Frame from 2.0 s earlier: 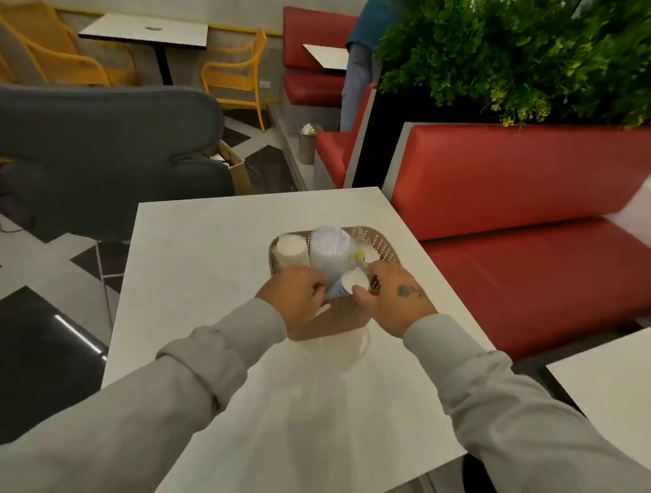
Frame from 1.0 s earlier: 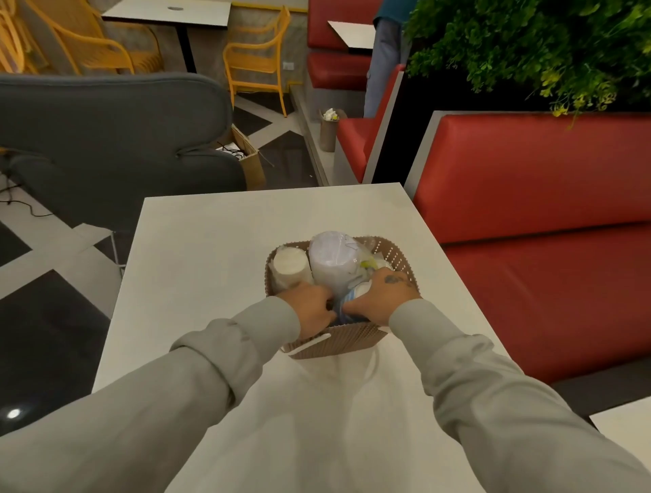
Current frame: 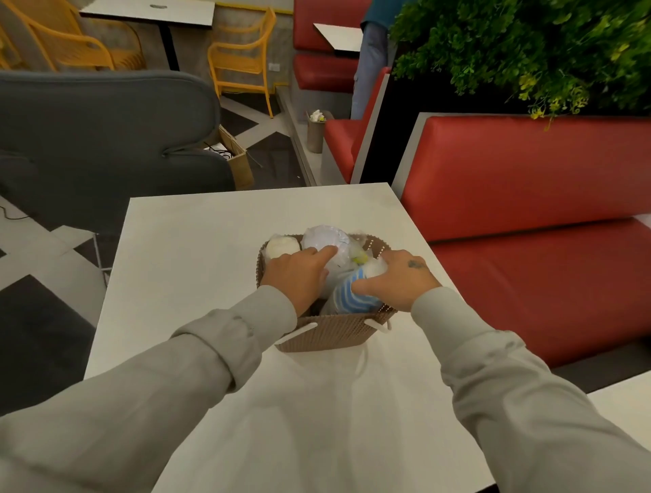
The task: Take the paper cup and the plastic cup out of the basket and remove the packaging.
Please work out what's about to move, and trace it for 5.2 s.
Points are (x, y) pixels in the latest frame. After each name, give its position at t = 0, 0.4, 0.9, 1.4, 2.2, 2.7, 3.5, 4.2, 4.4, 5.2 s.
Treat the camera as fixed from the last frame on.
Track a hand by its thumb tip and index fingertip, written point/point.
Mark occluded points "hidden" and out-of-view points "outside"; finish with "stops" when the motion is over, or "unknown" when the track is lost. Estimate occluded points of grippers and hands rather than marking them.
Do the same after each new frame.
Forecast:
blue zigzag paper cup stack: (352, 291) (360, 289) (367, 286) (373, 279) (428, 247) (486, 336) (480, 388) (472, 391) stops
left hand: (327, 265)/(334, 242) (326, 275)/(315, 275) (329, 296)/(322, 312) (344, 286)/(335, 298) (392, 305)/(374, 258) (477, 400)/(445, 338) (463, 413)/(433, 365) (347, 272)/(332, 280) (329, 254)/(317, 261) (338, 238)/(349, 253)
right hand: (354, 285)/(374, 275) (360, 276)/(379, 269) (375, 267)/(384, 266) (390, 246)/(401, 246) (449, 225)/(465, 214) (510, 329)/(525, 306) (483, 398)/(489, 352) (396, 282)/(397, 251) (352, 273)/(350, 235) (329, 264)/(331, 234)

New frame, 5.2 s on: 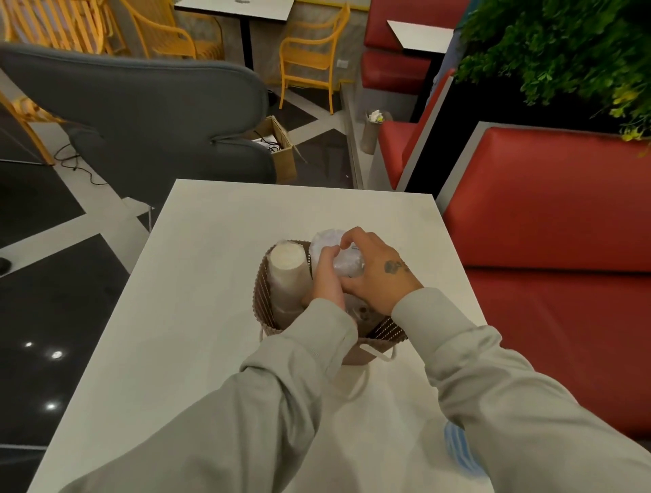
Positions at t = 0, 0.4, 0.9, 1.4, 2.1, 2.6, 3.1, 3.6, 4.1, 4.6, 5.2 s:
wrapped clear plastic cup stack: (337, 258) (352, 242) (397, 313) (393, 404) (379, 423) (388, 433) stops
wrapped floral paper cup stack: (363, 312) (363, 312) (363, 312) (363, 312) (363, 312) (363, 312) (363, 312) (363, 303) (358, 305) (374, 298) (454, 287)
left hand: (348, 250)/(359, 267) (367, 230)/(343, 251) (434, 334)/(399, 327) (421, 433)/(397, 426) (393, 427)/(366, 423) (382, 388)/(364, 382) (354, 298)/(364, 294) (357, 274)/(360, 285) (351, 281)/(362, 291) (372, 276)/(375, 287) (437, 258)/(422, 272)
right hand: (331, 277)/(340, 245) (341, 268)/(360, 225) (406, 374)/(428, 325) (401, 466)/(414, 421) (379, 467)/(389, 426) (396, 399)/(409, 382) (384, 311)/(392, 273) (360, 303)/(368, 276) (358, 299)/(364, 283) (370, 281)/(379, 258) (458, 274)/(472, 224)

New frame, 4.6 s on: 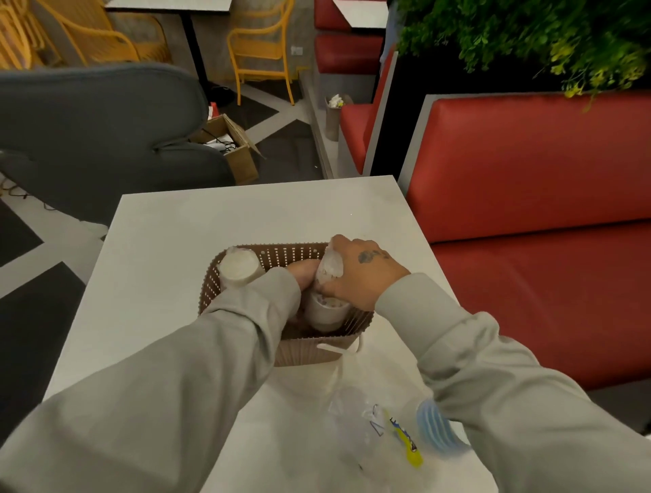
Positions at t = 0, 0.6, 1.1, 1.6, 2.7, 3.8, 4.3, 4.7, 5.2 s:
wrapped floral paper cup stack: (328, 294) (388, 270) (499, 327) (496, 371) (487, 380) stops
white paper cup stack: (240, 269) (240, 269) (240, 269) (240, 269) (240, 269) (249, 297) (247, 290) (254, 271) (256, 286)
clear plastic wrapper: (240, 269) (240, 269) (240, 269) (240, 269) (240, 269) (249, 297) (247, 290) (254, 271) (256, 286)
left hand: (327, 271)/(329, 282) (378, 245)/(367, 261) (481, 289)/(466, 312) (481, 322)/(460, 365) (414, 270)/(392, 274) (237, 288)/(235, 271) (238, 272)/(232, 255) (244, 246)/(234, 224) (231, 275)/(201, 208)
right hand: (319, 277)/(329, 252) (390, 262)/(403, 206) (518, 332)/(531, 287) (492, 384)/(501, 340) (424, 322)/(418, 280) (258, 340)/(263, 303) (264, 331)/(260, 303) (273, 318)/(274, 272) (245, 369)/(271, 270)

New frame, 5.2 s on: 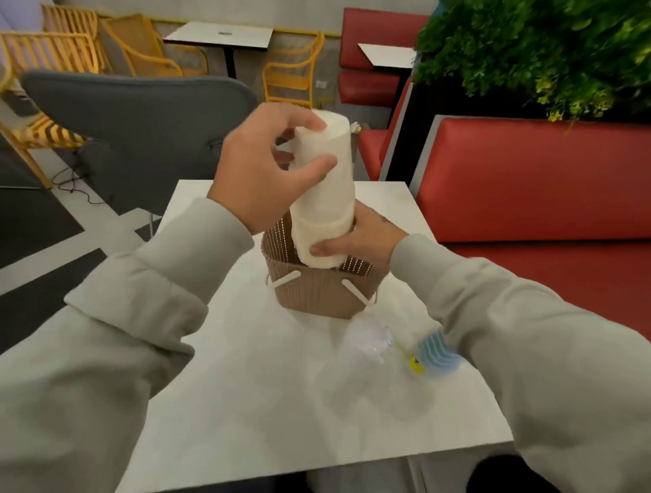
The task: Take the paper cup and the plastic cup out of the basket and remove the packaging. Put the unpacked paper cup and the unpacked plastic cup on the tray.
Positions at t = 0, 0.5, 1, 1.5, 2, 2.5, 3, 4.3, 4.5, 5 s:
white paper cup stack: (322, 193) (317, 336) (291, 349) (287, 343) (287, 343) (287, 343) (287, 343) (493, 321) (618, 394) outside
clear plastic wrapper: (322, 193) (317, 336) (291, 349) (287, 343) (287, 343) (287, 343) (287, 343) (493, 321) (618, 394) outside
brown perforated basket: (324, 267) (324, 267) (324, 267) (324, 267) (328, 262) (326, 257) (314, 257) stops
left hand: (329, 153)/(315, 122) (322, 334)/(310, 269) (292, 362)/(289, 316) (274, 259)/(269, 250) (265, 260)/(264, 245) (255, 263)/(256, 246) (269, 395)/(273, 339) (445, 384)/(445, 317) (549, 449)/(542, 366) outside
right hand: (308, 252)/(320, 206) (298, 388)/(322, 330) (286, 387)/(305, 344) (359, 295)/(354, 282) (377, 270)/(387, 257) (371, 267)/(380, 246) (292, 358)/(308, 304) (538, 303)/(572, 281) outside outside

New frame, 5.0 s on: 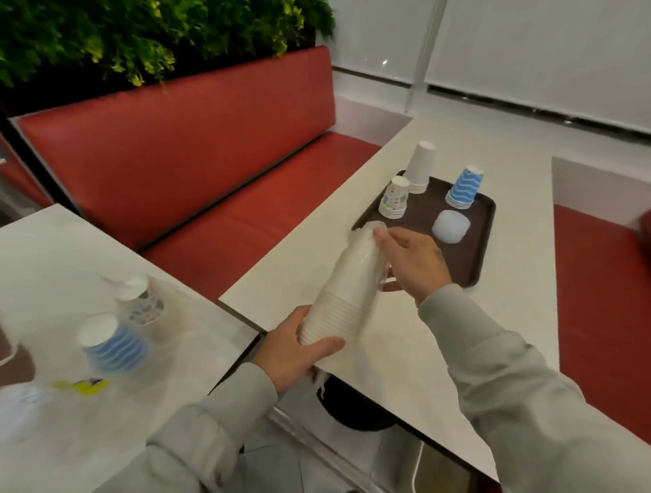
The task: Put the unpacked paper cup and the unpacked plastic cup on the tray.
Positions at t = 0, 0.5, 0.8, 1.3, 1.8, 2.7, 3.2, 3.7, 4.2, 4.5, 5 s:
white paper cup stack: (348, 288) (391, 295) (381, 287) (379, 293) (374, 287) (350, 232) (357, 230) (356, 225) (332, 238) (328, 237) (326, 245)
clear plastic wrapper: (348, 288) (391, 293) (380, 285) (379, 290) (374, 280) (343, 206) (354, 202) (362, 188) (336, 193) (341, 155) (367, 140)
left hand: (344, 344)/(327, 314) (389, 313)/(384, 306) (382, 286)/(378, 309) unknown
right hand: (377, 230)/(368, 241) (418, 220)/(417, 243) (414, 217)/(424, 242) (414, 236)/(409, 244) (400, 234)/(392, 237) (354, 268)/(369, 256) (350, 266)/(371, 233) (332, 261)/(367, 229) (305, 265)/(335, 231) (311, 243)/(358, 194) (388, 95)/(392, 89)

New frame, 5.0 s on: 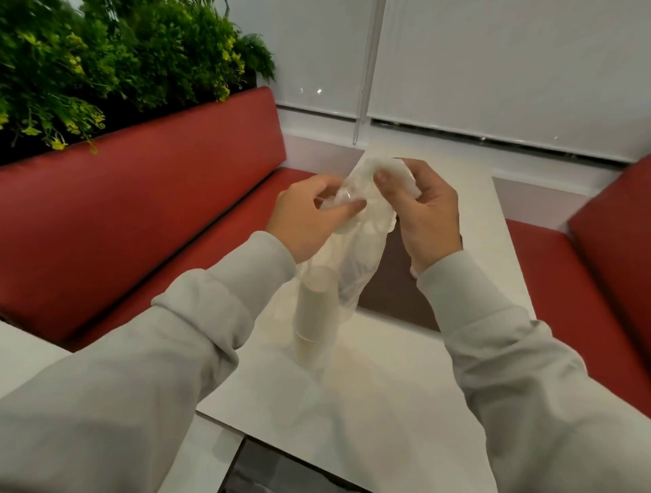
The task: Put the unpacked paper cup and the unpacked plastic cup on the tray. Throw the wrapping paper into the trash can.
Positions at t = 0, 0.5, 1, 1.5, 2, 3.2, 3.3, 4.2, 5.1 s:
clear plastic wrapper: (361, 224) (392, 177) (402, 249) (552, 488) outside outside outside outside hidden
left hand: (366, 201)/(353, 189) (333, 183)/(339, 180) (385, 207)/(395, 181) (531, 488)/(523, 447) outside outside outside outside outside
right hand: (378, 175)/(381, 167) (462, 145)/(495, 124) (438, 276)/(431, 277) outside/(577, 458) outside outside outside outside outside

